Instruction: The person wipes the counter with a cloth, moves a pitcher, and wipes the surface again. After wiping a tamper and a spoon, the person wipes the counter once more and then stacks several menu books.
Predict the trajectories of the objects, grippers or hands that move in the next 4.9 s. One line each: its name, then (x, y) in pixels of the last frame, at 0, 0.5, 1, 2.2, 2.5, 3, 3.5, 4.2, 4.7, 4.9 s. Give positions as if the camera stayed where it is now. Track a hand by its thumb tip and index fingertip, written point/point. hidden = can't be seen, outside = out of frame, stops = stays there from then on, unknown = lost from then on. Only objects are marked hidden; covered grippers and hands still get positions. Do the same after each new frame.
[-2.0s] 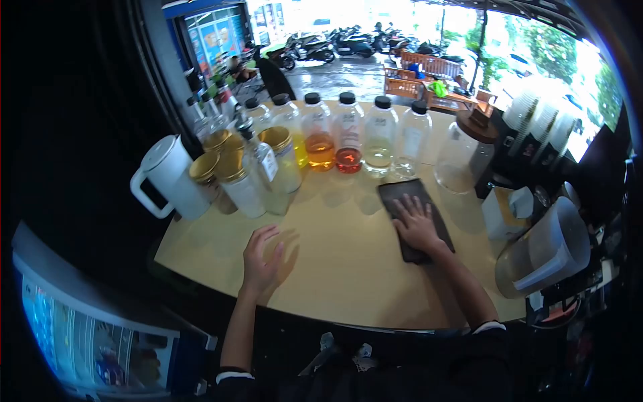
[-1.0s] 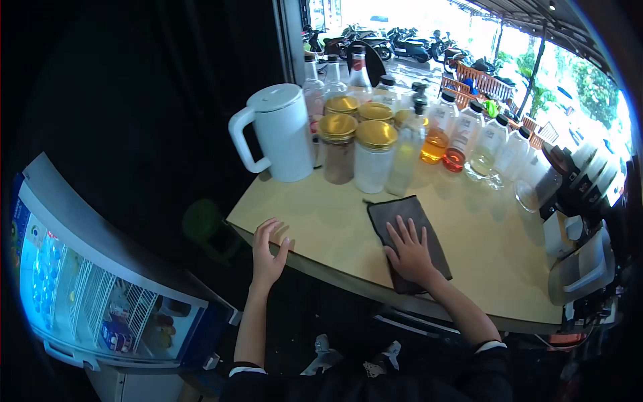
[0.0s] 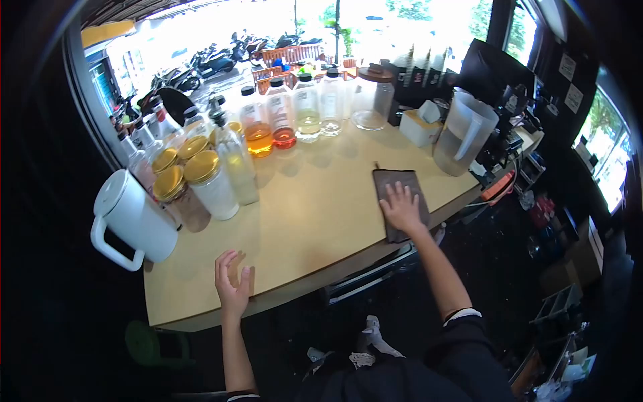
dark grey cloth: (401, 203) (369, 172) (427, 183) (476, 173) (452, 168) (389, 178) (351, 160) (443, 160) (451, 158) (450, 158)
translucent plastic pitcher: (464, 134) (464, 134) (464, 134) (427, 134) (368, 139) (286, 177) (269, 179) stops
left hand: (246, 265)/(236, 252) (355, 201)/(347, 189) (428, 168)/(421, 156) (431, 123)/(430, 136) (373, 137)/(372, 152) (276, 194)/(284, 216) (244, 202)/(254, 208) (424, 149)/(419, 135) (432, 133)/(430, 123) (433, 123)/(430, 112)
right hand: (382, 200)/(389, 184) (354, 172)/(354, 154) (420, 194)/(413, 178) (485, 160)/(477, 160) (458, 151)/(448, 151) (386, 159)/(374, 164) (350, 169)/(344, 156) (440, 169)/(435, 157) (450, 169)/(445, 157) (449, 169)/(443, 156)

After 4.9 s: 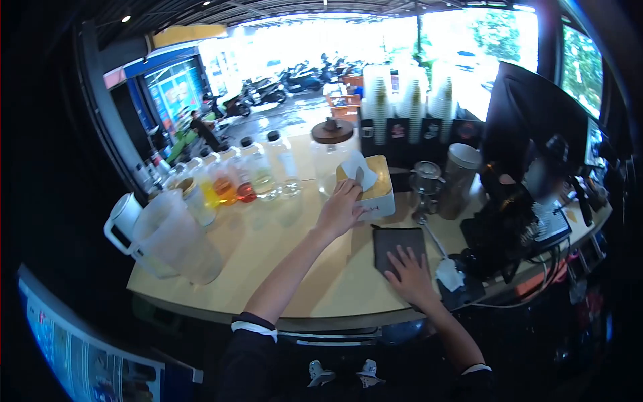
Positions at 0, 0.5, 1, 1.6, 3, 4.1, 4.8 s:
dark grey cloth: (400, 255) (379, 246) (379, 245) (391, 251) (330, 227) (392, 244) (401, 254)
tissue box with wooden lid: (368, 189) (269, 207) stops
metal coffee dripper on glass: (426, 187) (426, 187) (426, 187) (425, 186) (242, 234) stops
tall clear jar of brown powder: (458, 181) (458, 181) (458, 181) (458, 181) (458, 181) (458, 181) (444, 155)
left hand: (363, 206)/(359, 190) (265, 220)/(260, 203) (275, 207)/(263, 191) (427, 205)/(416, 178) (259, 251)/(249, 236) (361, 236)/(351, 216) (460, 167)/(437, 143)
right hand: (388, 272)/(392, 251) (366, 258)/(368, 239) (369, 258)/(372, 239) (397, 276)/(399, 258) (317, 228)/(321, 211) (386, 258)/(386, 238) (388, 259)/(389, 238)

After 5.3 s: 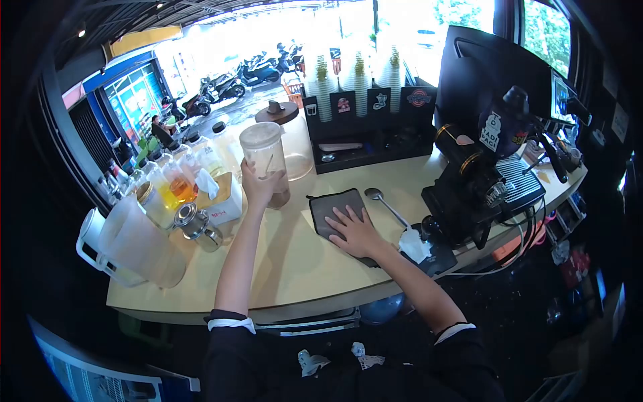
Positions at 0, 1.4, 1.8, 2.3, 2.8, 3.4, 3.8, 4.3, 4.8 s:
tall clear jar of brown powder: (265, 164) (254, 174) stops
crumpled white tissue: (414, 245) (409, 235) (342, 249) (262, 235) stops
coffee tamper with black handle: (428, 228) (428, 228) (428, 228) (428, 228) (428, 228) (471, 244) (486, 248) (498, 244) (502, 244)
left hand: (282, 169)/(248, 156) (405, 230)/(409, 223) (346, 246)/(334, 224) (249, 253)/(234, 236) (362, 264)/(359, 251) (433, 278)/(411, 225) (419, 243)/(400, 218) (434, 252)/(429, 241) (416, 253)/(421, 257)
right hand: (333, 236)/(330, 216) (439, 230)/(444, 210) (352, 251)/(353, 248) (268, 232)/(275, 224) (422, 222)/(431, 204) (474, 238)/(483, 226) (493, 243)/(500, 231) (509, 235)/(512, 224) (514, 234)/(516, 223)

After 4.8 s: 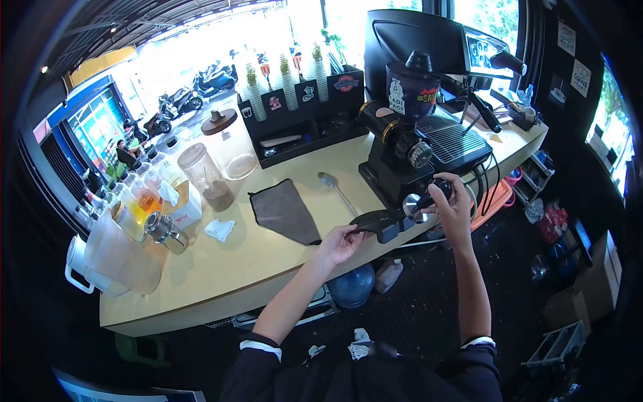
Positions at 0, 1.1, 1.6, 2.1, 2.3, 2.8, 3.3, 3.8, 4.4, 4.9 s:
dark grey cloth: (283, 211) (283, 211) (283, 211) (283, 211) (283, 211) (283, 211) (283, 211) (283, 211) (336, 167) (359, 157)
coffee tamper with black handle: (427, 198) (199, 239) (182, 265) stops
black rubber tamping mat: (380, 223) (195, 271) (196, 280) stops
long metal spoon: (339, 192) (339, 192) (339, 192) (339, 192) (336, 184) (301, 183) (212, 252) (230, 256) stops
left hand: (353, 222)/(359, 225) (173, 261)/(179, 259) (165, 272)/(160, 264) (234, 231)/(227, 218) (280, 222)/(274, 207) (260, 243)/(253, 230) (210, 269)/(204, 260) (229, 237)/(222, 227) (257, 222)/(251, 207) (253, 225)/(247, 211)
right hand: (432, 184)/(435, 174) (185, 235)/(187, 223) (170, 266)/(172, 250) (270, 211)/(270, 204) (344, 196)/(349, 192) (313, 189)/(315, 184) (232, 262)/(227, 252) (251, 241)/(247, 228) (322, 165)/(333, 151) (343, 148)/(356, 140)

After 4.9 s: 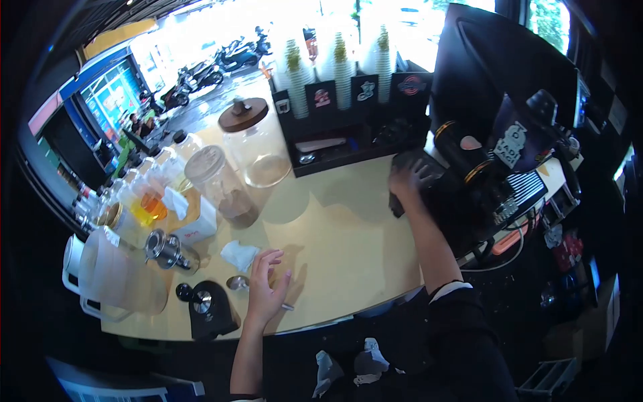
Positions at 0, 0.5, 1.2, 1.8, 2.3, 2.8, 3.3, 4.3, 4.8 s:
dark grey cloth: (413, 176) (308, 213) (284, 265) (334, 283) (423, 263) (356, 278) (366, 178) (381, 230) (420, 267)
left hand: (288, 271)/(281, 251) (261, 302)/(261, 289) (250, 308)/(254, 304) (262, 301)/(267, 286) (323, 305)/(327, 292) (309, 296)/(307, 276) (289, 290)/(285, 271) (303, 296)/(302, 282) (368, 299)/(373, 286)
right hand: (398, 165)/(413, 156) (292, 223)/(287, 207) (282, 288)/(268, 275) (327, 314)/(318, 295) (414, 270)/(418, 250) (345, 303)/(339, 278) (352, 181)/(357, 162) (372, 247)/(367, 231) (417, 285)/(414, 272)

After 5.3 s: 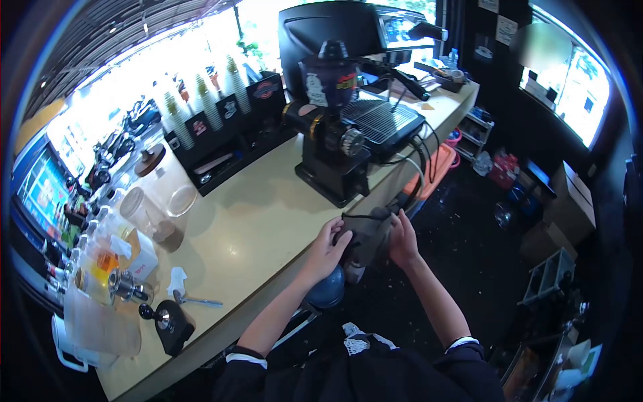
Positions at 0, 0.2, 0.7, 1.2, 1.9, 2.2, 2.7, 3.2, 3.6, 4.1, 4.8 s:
dark grey cloth: (366, 236) (380, 249) (411, 241) (416, 240) (425, 233) (419, 223) (251, 236) (201, 251) stops
coffee tamper with black handle: (154, 315) (154, 315) (154, 315) (154, 315) (154, 315) (154, 315) (154, 315) (154, 315) (154, 315) (153, 312) (261, 191)
black rubber tamping mat: (174, 328) (174, 328) (174, 328) (174, 328) (174, 328) (174, 328) (174, 328) (174, 328) (174, 328) (173, 328) (253, 251)
left hand: (350, 232)/(340, 216) (377, 226)/(376, 226) (403, 224)/(405, 216) (423, 223)/(422, 216) (406, 211)/(406, 196) (396, 212)/(392, 204) (201, 224)/(186, 218) (185, 278)/(173, 277) (154, 311)/(141, 306) (155, 339)/(155, 341) (223, 267)/(221, 261)
right hand: (398, 209)/(378, 207) (400, 227)/(397, 211) (436, 230)/(433, 210) (436, 221)/(435, 210) (457, 210)/(456, 198) (459, 200)/(459, 187) (256, 180)/(255, 164) (214, 233)/(209, 224) (168, 276)/(153, 255) (148, 318)/(135, 305) (260, 194)/(249, 162)

